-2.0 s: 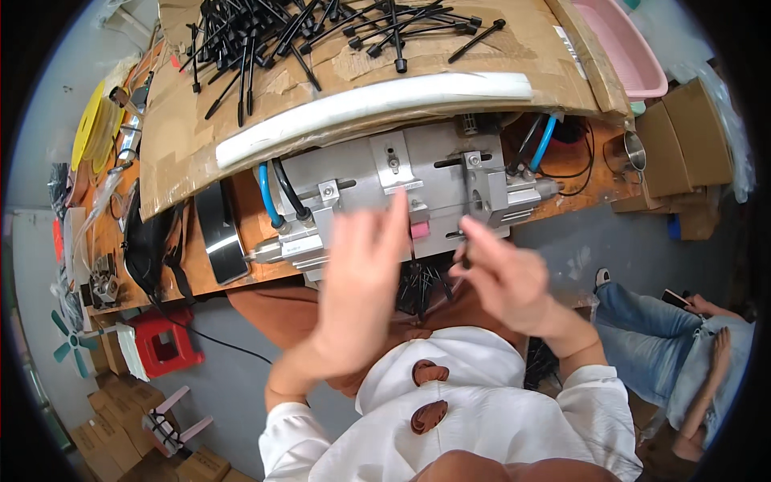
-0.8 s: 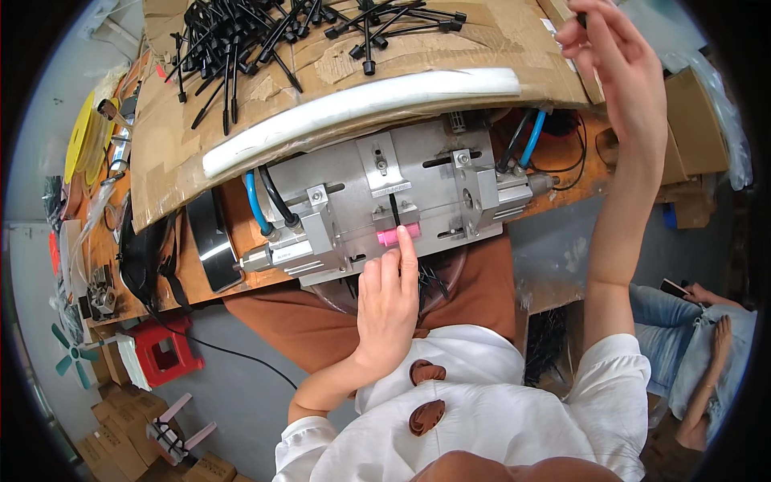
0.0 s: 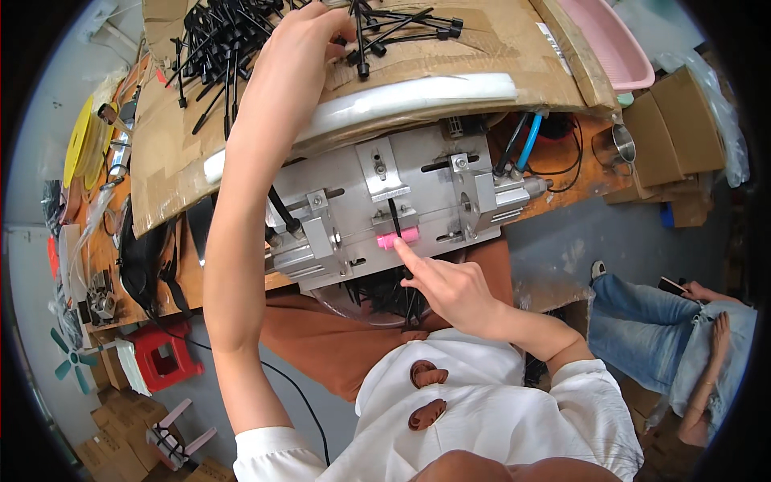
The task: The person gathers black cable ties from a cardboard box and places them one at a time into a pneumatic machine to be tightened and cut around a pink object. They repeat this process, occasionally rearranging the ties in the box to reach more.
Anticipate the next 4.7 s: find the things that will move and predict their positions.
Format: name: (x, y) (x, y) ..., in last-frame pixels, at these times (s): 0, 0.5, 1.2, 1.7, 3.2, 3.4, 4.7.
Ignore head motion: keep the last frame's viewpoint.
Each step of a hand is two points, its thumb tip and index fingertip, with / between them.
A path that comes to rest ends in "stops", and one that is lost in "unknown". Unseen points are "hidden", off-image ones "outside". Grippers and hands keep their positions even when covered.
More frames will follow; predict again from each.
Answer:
black cable tie: (395, 221) (401, 240) hidden hidden hidden hidden hidden
black cable tie: (360, 46) (336, 198) (397, 232) hidden hidden hidden hidden
black cable tie: hidden (332, 37) (429, 222) (394, 218) hidden hidden hidden
left hand: (331, 46)/(351, 29) (352, 274)/(348, 214) (370, 278)/(379, 215) (296, 101)/(321, 60) (411, 274)/(400, 234) (411, 274)/(401, 232) (270, 117)/(270, 80)
right hand: (410, 282)/(398, 239) (341, 28)/(338, 28) (433, 281)/(430, 234) (419, 278)/(405, 231) outside (511, 109)/(504, 73) (365, 9)/outside

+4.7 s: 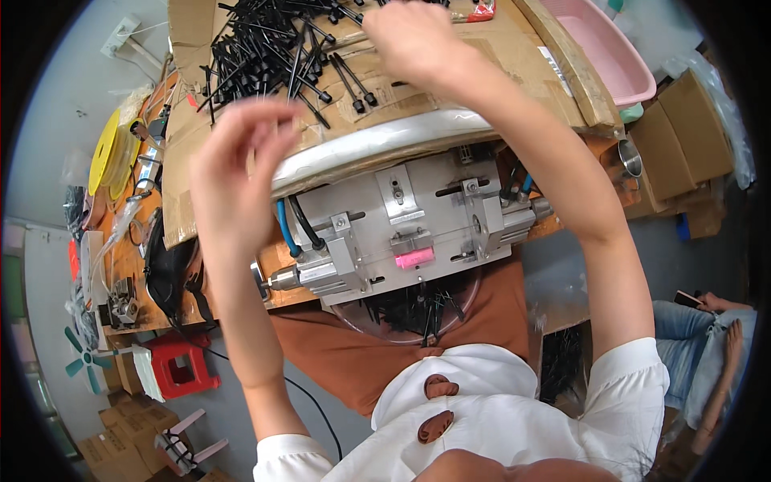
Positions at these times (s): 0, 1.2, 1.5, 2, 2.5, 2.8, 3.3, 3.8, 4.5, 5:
black cable tie: hidden (410, 241) (421, 263) hidden hidden hidden hidden hidden hidden hidden
black cable tie: (345, 84) (351, 95) (318, 137) (411, 238) hidden hidden hidden hidden hidden hidden
black cable tie: (355, 80) (355, 80) (355, 80) (421, 53) (411, 240) (416, 254) hidden hidden hidden hidden
black cable tie: hidden hidden hidden hidden hidden (312, 114) (410, 238) (413, 252) hidden hidden
black cable tie: hidden (421, 53) (421, 53) (421, 53) (421, 53) (421, 53) (441, 22) (427, 50) (495, 42) (546, 123)
black cable tie: hidden hidden hidden hidden hidden hidden hidden (290, 94) (395, 237) (411, 237)
left hand: (298, 147)/(298, 114) (360, 109)/(354, 81) (333, 210)/(335, 179) (414, 305)/(417, 256) (315, 101)/(306, 83) (326, 184)/(321, 155) (421, 300)/(418, 254) (271, 137)/(284, 106) (405, 300)/(406, 254) (411, 302)/(420, 247)
right hand: (380, 43)/(384, 30) (426, 297)/(415, 258) (403, 177)/(400, 135) (428, 114)/(418, 88) (424, 299)/(416, 259) (465, 211)/(451, 180) (460, 33)/(458, 27) (466, 49)/(469, 42) (491, 41)/(476, 40) (515, 209)/(524, 174)

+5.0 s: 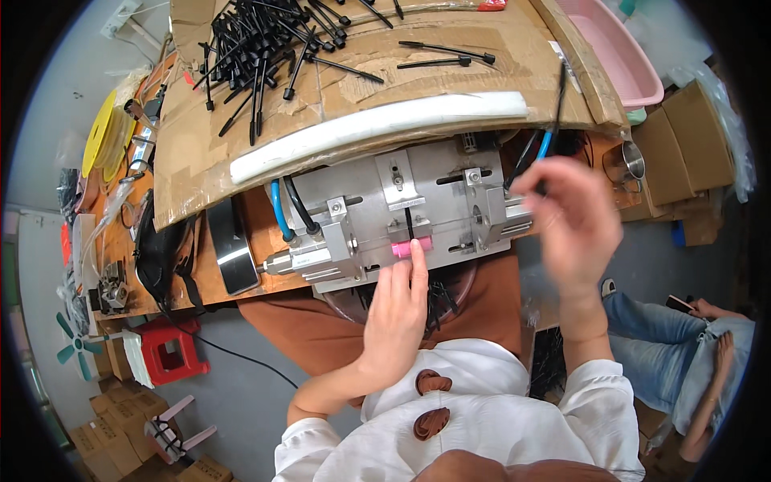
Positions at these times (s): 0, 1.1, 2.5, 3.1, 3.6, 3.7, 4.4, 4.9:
black cable tie: (446, 49) (503, 34) hidden hidden hidden hidden hidden hidden
black cable tie: (434, 63) (434, 63) (434, 63) (442, 62) (341, 143) (311, 172) (312, 228) (427, 220)
black cable tie: hidden hidden (406, 226) (419, 255) hidden hidden hidden hidden
left hand: (406, 292)/(419, 236) (416, 289)/(416, 244) (416, 291)/(415, 247) (396, 277)/(404, 234) (387, 209)/(367, 185) (351, 220)/(331, 204) (350, 263)/(304, 219) (416, 290)/(425, 248)
right hand: (519, 201)/(531, 165) (496, 31)/(489, 25) (505, 237)/(512, 210) (458, 58)/(463, 50) (349, 162)/(351, 166) (319, 188)/(327, 192) (352, 88)/(344, 81) (437, 187)/(428, 196)

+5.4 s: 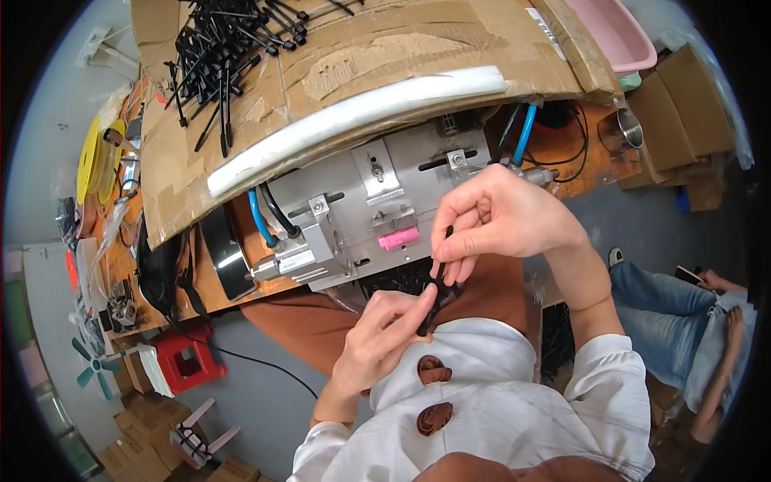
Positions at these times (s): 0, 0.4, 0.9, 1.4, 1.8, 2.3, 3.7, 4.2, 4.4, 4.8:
black cable tie: (442, 265) (395, 215) hidden hidden hidden hidden hidden hidden hidden hidden
black cable tie: hidden hidden hidden hidden (360, 41) outside (410, 226) (395, 231) (395, 231) hidden
black cable tie: hidden hidden hidden hidden hidden (324, 33) (400, 236) hidden hidden hidden
black cable tie: hidden hidden hidden hidden hidden hidden (272, 93) (278, 88) (259, 82) (365, 218)
black cable tie: hidden hidden hidden hidden hidden (378, 42) (378, 42) (378, 42) (374, 50) (474, 31)
left hand: (432, 337)/(431, 287) (409, 282)/(401, 237) (386, 260)/(385, 200) (309, 48)/(297, 27) (313, 102)/(313, 78) (291, 39)/(310, 28) (289, 200)/(285, 150) (272, 116)/(270, 100) (268, 125)/(269, 105) (379, 281)/(370, 235)
right hand: (435, 246)/(435, 249) (470, 200)/(458, 190) (416, 83)/(413, 69) (312, 10)/outside (390, 58)/(397, 43) outside (424, 282)/(413, 241) (421, 249)/(402, 204) (405, 33)/(396, 15) (464, 43)/(455, 32)

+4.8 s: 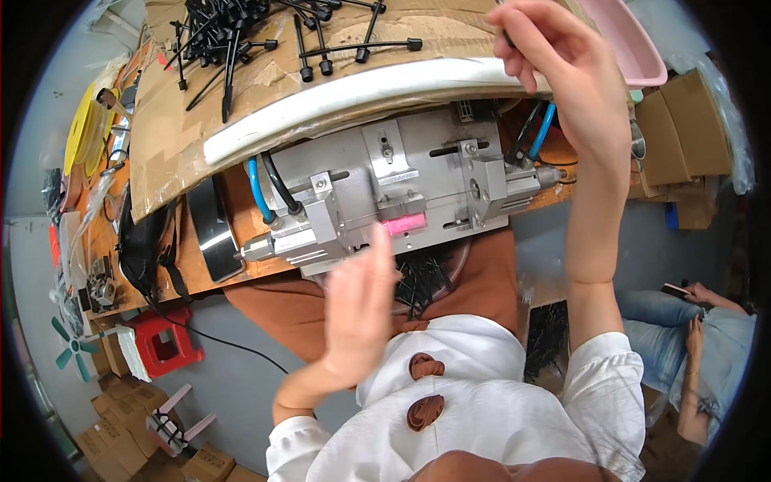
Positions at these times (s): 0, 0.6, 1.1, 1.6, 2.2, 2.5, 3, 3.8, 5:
black cable tie: (373, 199) (404, 219) hidden hidden hidden hidden hidden hidden hidden
black cable tie: (504, 24) (425, 215) (402, 210) (402, 210) hidden hidden hidden hidden hidden
black cable tie: (301, 48) (301, 48) (299, 44) (375, 202) (404, 221) hidden hidden hidden hidden
black cable tie: (322, 46) (322, 46) (322, 46) (322, 46) (322, 46) (315, 52) (400, 209) hidden hidden
black cable tie: (359, 47) (359, 47) (359, 47) (441, 11) (432, 206) (403, 207) hidden hidden hidden
black cable tie: (370, 33) (370, 33) (370, 33) (370, 33) (370, 33) (370, 33) (353, 14) (402, 206) hidden
black cable tie: hidden hidden hidden hidden hidden hidden hidden (349, 7) (401, 207)
left hand: (381, 268)/(379, 217) (340, 187)/(338, 131) (302, 79)/(302, 65) (378, 272)/(379, 223) (370, 200)/(365, 138) (319, 96)/(325, 75) (406, 281)/(412, 232) (330, 115)/(329, 96) (346, 13)/(326, 10)
right hand: (501, 32)/(491, 21) (434, 266)/(430, 220) (430, 245)/(404, 203) (448, 35)/(436, 24) (433, 266)/(439, 225) (410, 270)/(407, 226) (372, 25)/(377, 18) (412, 268)/(405, 219) (419, 268)/(411, 230)

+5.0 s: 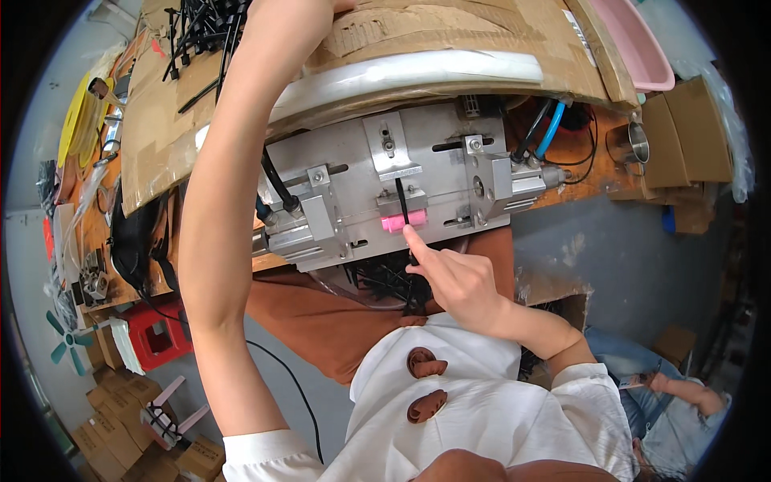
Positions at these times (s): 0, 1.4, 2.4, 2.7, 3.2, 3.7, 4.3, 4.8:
black cable tie: hidden hidden hidden (494, 17) (405, 200) hidden hidden hidden
black cable tie: hidden hidden hidden hidden hidden hidden (317, 7) (338, 66)
left hand: outside (338, 83)/(343, 32) (408, 275)/(406, 228) (404, 268)/(408, 216) (381, 290)/(366, 237) (175, 124)/(171, 95) (293, 15)/(302, 3) (344, 77)/(336, 60)
right hand: (418, 266)/(412, 227) (423, 269)/(421, 227) outside (475, 72)/(472, 48) (419, 265)/(411, 223) (278, 49)/(248, 38) (419, 9)/(368, 6) outside

